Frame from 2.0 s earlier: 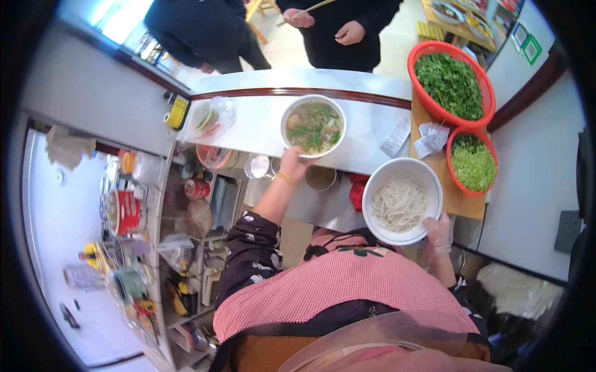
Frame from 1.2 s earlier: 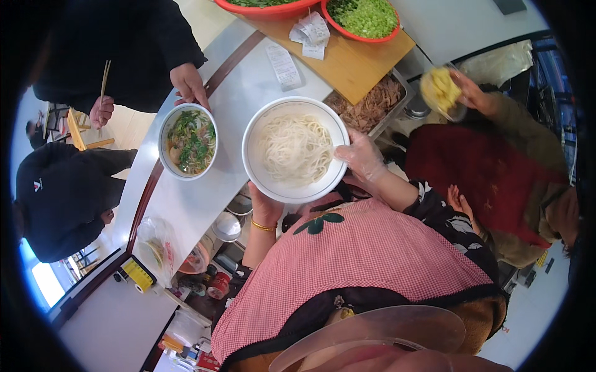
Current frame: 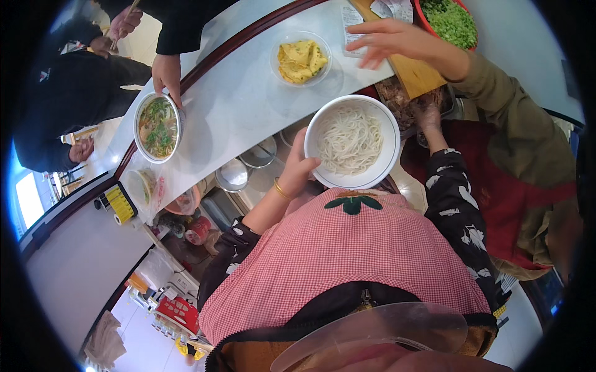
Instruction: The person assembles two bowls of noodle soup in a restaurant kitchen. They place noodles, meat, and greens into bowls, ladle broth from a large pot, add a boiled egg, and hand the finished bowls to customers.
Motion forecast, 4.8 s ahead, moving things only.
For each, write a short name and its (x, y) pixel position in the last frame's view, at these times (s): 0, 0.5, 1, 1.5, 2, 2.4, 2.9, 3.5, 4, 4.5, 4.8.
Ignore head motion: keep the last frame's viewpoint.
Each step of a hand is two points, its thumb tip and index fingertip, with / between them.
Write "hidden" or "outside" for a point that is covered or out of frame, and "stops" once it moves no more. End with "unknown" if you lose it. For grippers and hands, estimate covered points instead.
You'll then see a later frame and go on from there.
white bowl of noodles: (352, 142) (351, 135) (352, 132) (359, 126) (375, 109) (372, 109) (346, 104) (347, 108) (343, 112) (354, 109) (355, 93)
handful of sliced meat: hidden hidden hidden (410, 93) (421, 113) (386, 105) (352, 101) (354, 106) (349, 105) (356, 101) (356, 86)
handful of sliced meat: hidden hidden hidden hidden hidden hidden hidden hidden hidden (395, 94) (418, 96)
left hand: (318, 160)/(315, 126) (317, 152)/(314, 120) (319, 147)/(316, 115) (327, 139)/(324, 110) (346, 123)/(340, 94) (341, 123)/(339, 93) (310, 123)/(309, 96) (312, 131)/(313, 107) (326, 150)/(317, 128) (344, 152)/(328, 129) (344, 133)/(322, 110)
right hand: (413, 103)/(419, 93) (410, 96)/(422, 79) (415, 91)/(420, 87) (406, 94)/(410, 93) (425, 105)/(427, 98) (388, 120)/(391, 90) (412, 101)/(418, 95) (413, 101)/(412, 98) (380, 102)/(380, 93) (390, 86)/(390, 83) (419, 80)/(417, 83)

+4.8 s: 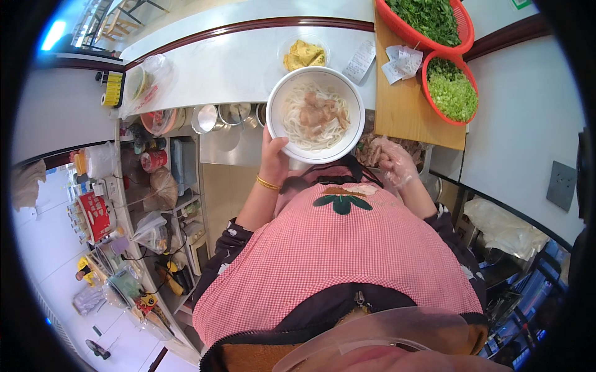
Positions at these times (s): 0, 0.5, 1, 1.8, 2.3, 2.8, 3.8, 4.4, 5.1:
white bowl of noodles: (315, 114) (330, 95) (341, 76) (373, 61) (391, 34) (385, 49) (244, 174) (228, 170) (224, 169)
handful of sliced meat: (319, 110) (330, 92) (342, 73) (373, 59) (390, 30) hidden hidden hidden hidden
handful of sliced meat: (374, 153) (345, 107) (357, 90) (386, 77) (405, 50) hidden hidden hidden hidden
handful of chopped greens: hidden hidden hidden (427, 19) (446, 3) (385, 55) (245, 180) (228, 178) (225, 175)
small metal seasoning spoon: hidden hidden hidden hidden hidden hidden (240, 117) (259, 112) (224, 119)
left hand: (284, 139)/(282, 114) (300, 115)/(298, 93) (308, 94)/(308, 72) (336, 68)/(337, 54) (356, 41)/(356, 32) (346, 58)/(349, 50) (224, 196)/(232, 182) (207, 192)/(216, 179) (208, 191)/(211, 179)
right hand: (382, 139)/(380, 141) (353, 102)/(356, 93) (366, 45)/(361, 37) (429, 17)/(430, 16) outside (421, 4)/(412, 1) (298, 92)/(297, 85) (270, 116)/(274, 108) (240, 124)/(243, 119)

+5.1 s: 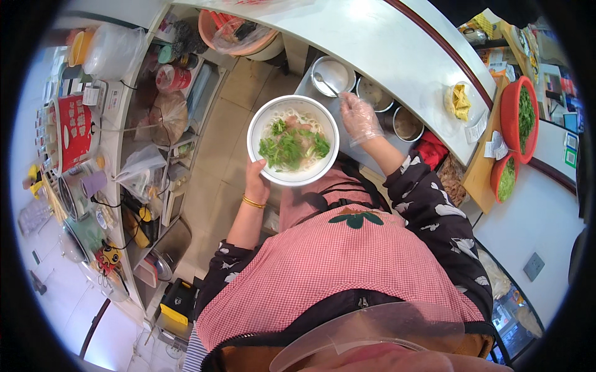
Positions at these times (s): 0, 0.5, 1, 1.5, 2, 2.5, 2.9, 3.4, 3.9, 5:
white bowl of noodles: (292, 140) (297, 135) (301, 133) (311, 122) (337, 131) (343, 128) (354, 124) (401, 174) (432, 240) (446, 286)
handful of chopped greens: (291, 148) (294, 142) (297, 139) (306, 130) (331, 136) (338, 132) (348, 127) (397, 177) (431, 237) (444, 286)
small metal seasoning spoon: (327, 85) (330, 88) (333, 83) (409, 116) (401, 124) (415, 126) (405, 112) hidden hidden hidden
long metal ladle: hidden hidden hidden hidden hidden hidden hidden hidden (442, 312) (470, 323)
left hand: (263, 161)/(263, 142) (268, 154)/(268, 137) (271, 150)/(270, 133) (281, 136)/(277, 117) (306, 136)/(305, 115) (313, 132)/(313, 113) (325, 125)/(321, 101) (391, 166)/(390, 150) (440, 229)/(436, 225) (452, 282)/(450, 278)
right hand: (343, 101)/(344, 96) (349, 103)/(346, 100) (353, 97)/(351, 93) (423, 141)/(422, 133) (405, 136)/(403, 131) (425, 152)/(423, 144) (413, 132)/(412, 127) (415, 209)/(412, 204) (420, 257)/(418, 256) (457, 306)/(455, 304)

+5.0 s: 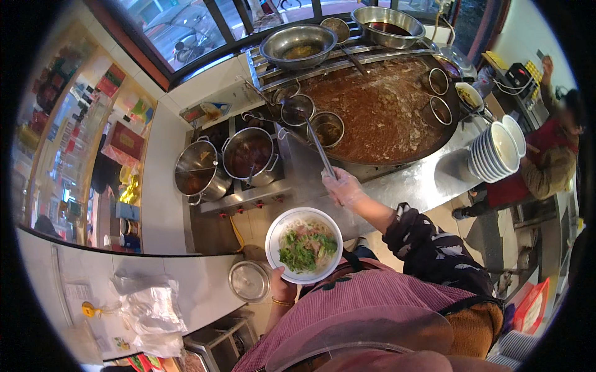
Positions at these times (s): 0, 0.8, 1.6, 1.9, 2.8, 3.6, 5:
white bowl of noodles: (304, 245) (334, 148) (334, 143) (333, 143) (331, 146) stops
handful of chopped greens: (303, 254) (332, 156) (332, 150) (331, 150) (328, 157) (331, 151) (330, 163)
long metal ladle: (315, 139) (418, 126) (410, 138) (398, 124) (356, 135) (382, 107) (351, 146)
left hand: (281, 268)/(286, 254) (314, 167)/(317, 160) (316, 157)/(320, 154) (316, 158)/(314, 155) (314, 158)/(310, 155) (312, 160)/(310, 151) (311, 159)/(309, 156)
right hand: (323, 176)/(325, 178) (428, 166)/(426, 150) (423, 171)/(425, 163) (429, 173)/(427, 161) (404, 211)/(399, 188) (411, 154)/(410, 132) (407, 219)/(402, 194)

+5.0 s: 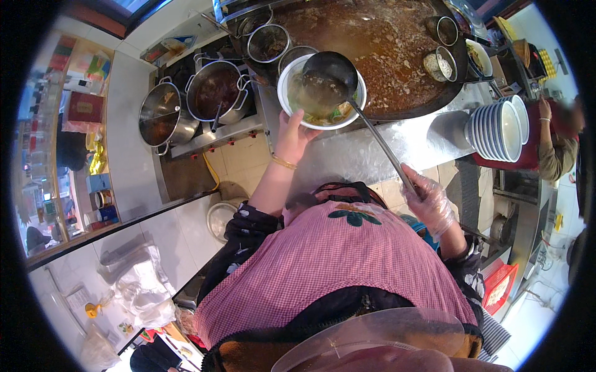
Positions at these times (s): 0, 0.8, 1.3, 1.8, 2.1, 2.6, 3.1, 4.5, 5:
white bowl of noodles: (321, 95) (299, 143) (242, 289) (245, 348) (244, 361) outside (208, 371) (201, 371) (194, 358)
handful of chopped greens: (322, 114) (307, 143) (246, 288) (247, 347) (245, 358) outside (211, 370) (202, 371) (194, 358)
long metal ladle: (359, 113) (330, 65) (327, 130) hidden hidden hidden hidden hidden hidden
left hand: (300, 110)/(297, 103) (285, 175)/(283, 154) (258, 304)/(248, 294) (263, 350)/(257, 343) (263, 360)/(259, 355) outside/(237, 371) (221, 371)/(217, 366) outside outside
right hand: (405, 193)/(404, 164) (350, 86)/(338, 60) (286, 111)/(285, 93) (196, 302)/(187, 304) (203, 329)/(197, 330) (199, 357)/(196, 355) (199, 359)/(195, 356) (219, 365)/(216, 363) (191, 353)/(189, 349)

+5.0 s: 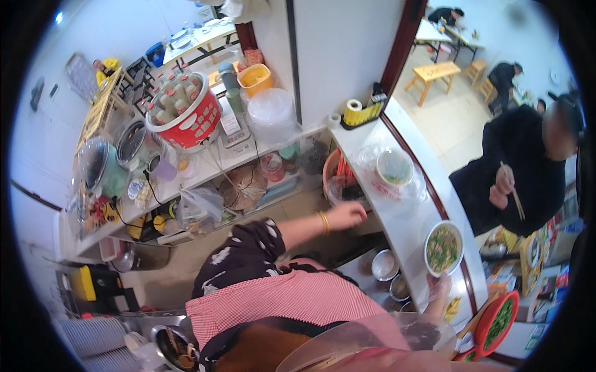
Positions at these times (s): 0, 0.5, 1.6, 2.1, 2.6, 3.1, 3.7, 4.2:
white bowl of noodles: (443, 248) (426, 233) (147, 208) (137, 209) (136, 203) (136, 199) (133, 191) (129, 180)
handful of chopped greens: (442, 251) (426, 237) (151, 208) (139, 210) (138, 202) (140, 200) (136, 192) (133, 184)
slotted metal spoon: hidden hidden (137, 146) (139, 139) (140, 138) (144, 123) (132, 130) (115, 159)
brown boiled egg: hidden hidden hidden hidden (133, 151) (139, 142) (125, 140) (109, 172)
left hand: (360, 219)/(364, 218) (363, 241)/(364, 240) (145, 230)/(145, 222) (137, 232)/(139, 225) (135, 226)/(136, 218) (134, 223)/(138, 214) (129, 213)/(131, 205) (121, 201)/(127, 195)
right hand: (445, 271)/(445, 266) (438, 255)/(444, 244) (150, 157)/(140, 137) (135, 128)/(138, 134) (138, 118)/(142, 125) (141, 103)/(143, 110) (133, 110)/(138, 115) (123, 143)/(126, 146)

